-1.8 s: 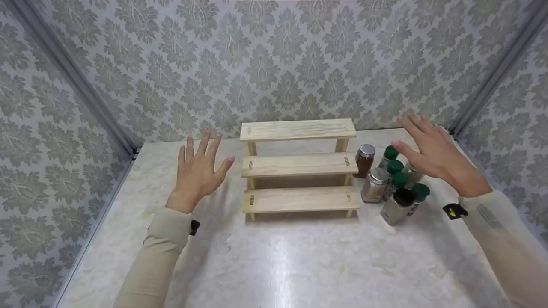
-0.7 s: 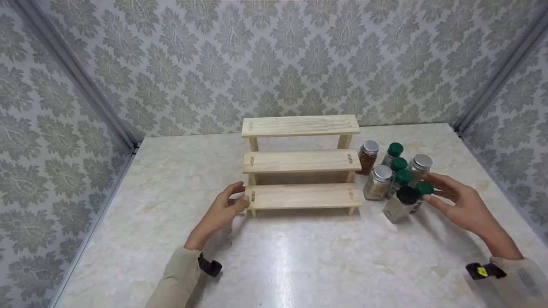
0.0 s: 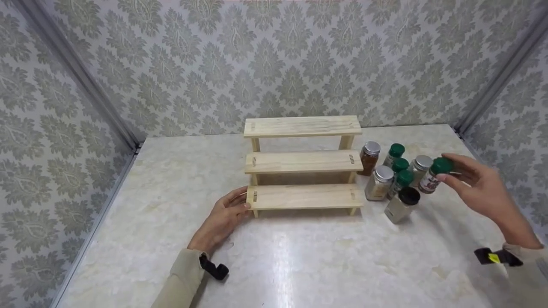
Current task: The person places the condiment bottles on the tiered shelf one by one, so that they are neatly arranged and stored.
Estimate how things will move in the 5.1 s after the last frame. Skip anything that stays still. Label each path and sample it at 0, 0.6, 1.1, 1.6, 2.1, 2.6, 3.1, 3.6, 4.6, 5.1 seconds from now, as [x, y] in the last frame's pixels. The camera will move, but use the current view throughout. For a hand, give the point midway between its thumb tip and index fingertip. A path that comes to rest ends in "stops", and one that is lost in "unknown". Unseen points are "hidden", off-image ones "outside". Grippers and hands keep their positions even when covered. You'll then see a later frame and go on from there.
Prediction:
green-capped red spice bottle: [435, 175] [377, 119] [312, 104] [284, 110] [262, 110] stops
right hand: [432, 165] [375, 106] [307, 90] [277, 94] [254, 95] [260, 92] [327, 112] [379, 153] [399, 193] [397, 194]

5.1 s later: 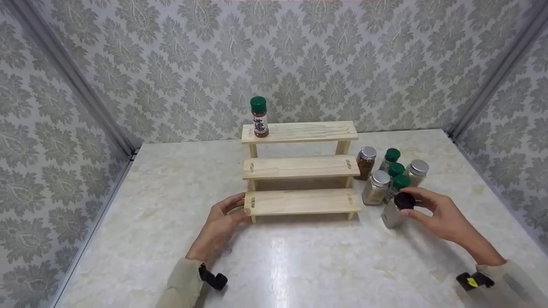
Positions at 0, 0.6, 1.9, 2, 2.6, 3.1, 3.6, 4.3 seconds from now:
black-capped spice jar: [397, 210] [395, 194] [312, 124] [307, 121] [288, 114] stops
right hand: [394, 199] [393, 181] [306, 109] [300, 106] [280, 97] [276, 99] [296, 96] [372, 142]

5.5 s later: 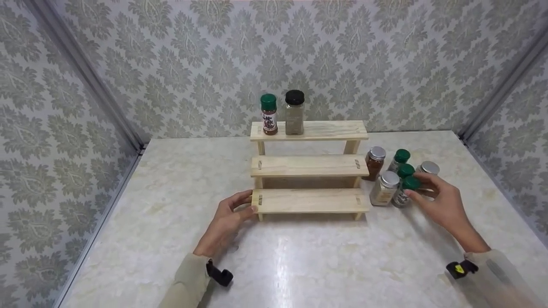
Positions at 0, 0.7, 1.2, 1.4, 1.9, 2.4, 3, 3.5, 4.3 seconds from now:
green-capped gray spice bottle: [406, 192] [413, 185] [414, 159] [405, 146] [369, 123] [337, 111] [323, 113] stops
right hand: [404, 181] [411, 174] [412, 148] [404, 134] [366, 110] [331, 97] [317, 99] [317, 100] [365, 125]

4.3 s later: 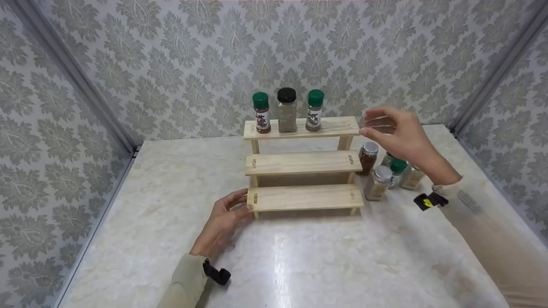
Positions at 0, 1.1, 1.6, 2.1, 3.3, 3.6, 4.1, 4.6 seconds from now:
silver-capped beige spice jar: [378, 183] [376, 184] [377, 183] [379, 179] [358, 117] [347, 111] [341, 109] [339, 108]
right hand: [357, 121] [375, 172] [375, 172] [377, 168] [355, 100] [344, 95] [338, 92] [336, 91]

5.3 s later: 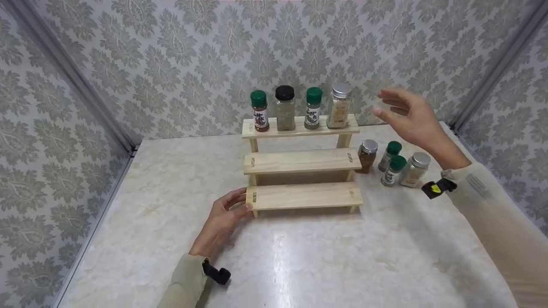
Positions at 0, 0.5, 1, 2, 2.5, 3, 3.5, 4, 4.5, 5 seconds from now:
silver-capped beige spice jar: [415, 169] [415, 169] [415, 169] [413, 170] [417, 169] [431, 157] [411, 144] [367, 137] [330, 135] [299, 134]
right hand: [371, 100] [398, 125] [411, 150] [412, 157] [417, 155] [431, 144] [413, 129] [368, 120] [326, 120] [292, 120]

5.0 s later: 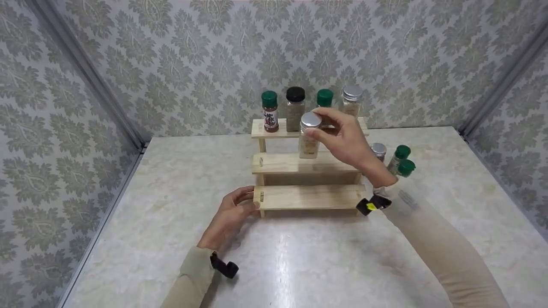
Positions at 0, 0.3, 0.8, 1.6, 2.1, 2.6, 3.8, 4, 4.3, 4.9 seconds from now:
silver-capped beige spice jar: [309, 135] [291, 140] [275, 146] stops
right hand: [303, 121] [284, 125] [269, 131] [266, 133] [294, 129] [361, 129] [398, 163] [399, 163] [399, 162] [402, 149]

